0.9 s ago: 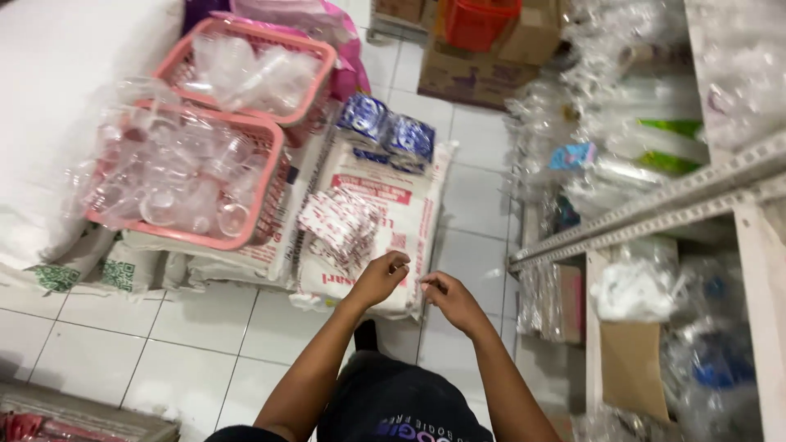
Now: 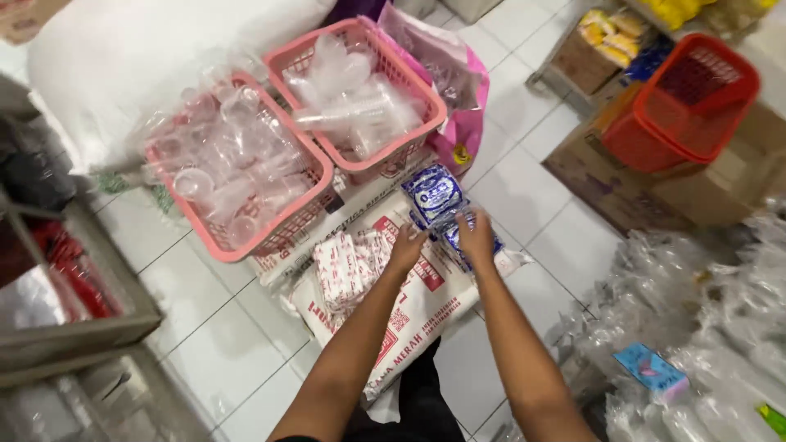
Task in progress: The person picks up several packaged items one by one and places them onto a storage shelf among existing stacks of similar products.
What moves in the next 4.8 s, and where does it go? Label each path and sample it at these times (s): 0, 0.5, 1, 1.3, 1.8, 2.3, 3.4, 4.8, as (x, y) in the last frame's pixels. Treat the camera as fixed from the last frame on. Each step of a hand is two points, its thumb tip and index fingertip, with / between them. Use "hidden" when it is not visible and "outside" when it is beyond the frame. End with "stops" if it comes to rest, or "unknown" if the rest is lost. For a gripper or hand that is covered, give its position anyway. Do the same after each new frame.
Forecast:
blue and white EXPO packet: (434, 193) (441, 197) (485, 326) outside outside outside outside hidden
left hand: (426, 232)/(411, 223) (443, 218)/(424, 206) (466, 334)/(463, 312) outside outside outside outside outside
right hand: (459, 215)/(468, 210) (454, 201)/(463, 193) (509, 329)/(513, 327) outside outside outside outside outside

